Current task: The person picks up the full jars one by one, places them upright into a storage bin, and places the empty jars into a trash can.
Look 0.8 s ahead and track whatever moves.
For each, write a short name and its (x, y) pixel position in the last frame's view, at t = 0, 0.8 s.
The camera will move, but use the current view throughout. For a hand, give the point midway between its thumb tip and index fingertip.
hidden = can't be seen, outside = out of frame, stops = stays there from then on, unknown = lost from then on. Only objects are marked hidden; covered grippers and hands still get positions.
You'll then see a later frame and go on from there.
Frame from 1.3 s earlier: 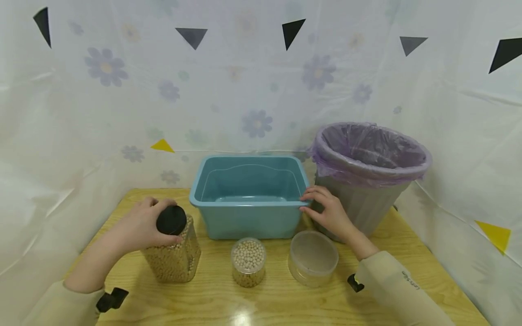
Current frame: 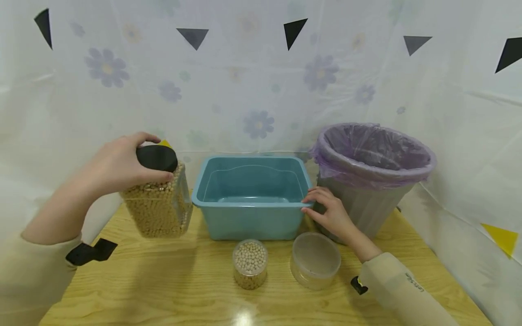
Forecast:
large bean jar with black lid: (159, 197) (144, 208)
left hand: (171, 157) (143, 169)

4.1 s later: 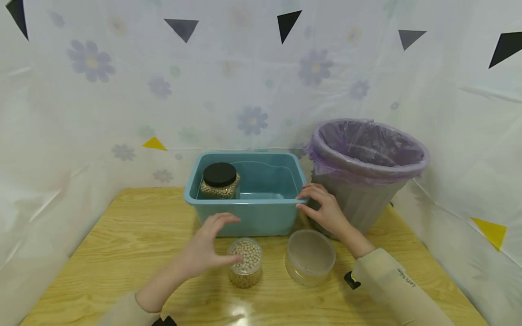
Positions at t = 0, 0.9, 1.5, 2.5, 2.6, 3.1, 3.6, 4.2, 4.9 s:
small clear jar of beans: (245, 263) (245, 262) (249, 234) (260, 177) (260, 177) (262, 189) (258, 195) stops
left hand: (243, 238) (249, 256) (255, 229) (263, 168) (264, 170) (266, 185) (260, 195) (266, 198) (266, 194)

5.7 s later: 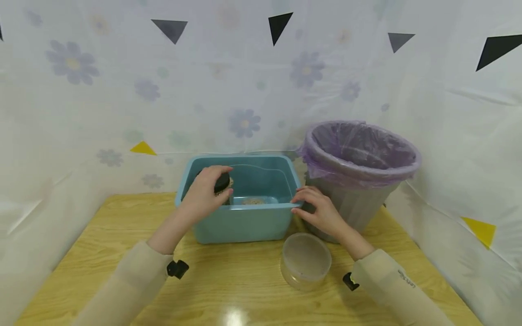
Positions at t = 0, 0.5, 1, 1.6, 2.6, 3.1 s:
empty clear round jar: (306, 262) (306, 262) (306, 262) (306, 261) (307, 259) (314, 229)
left hand: (235, 180) (194, 191) (189, 193) stops
right hand: (295, 208) (297, 209) (312, 227) (315, 253) (314, 261) (325, 229)

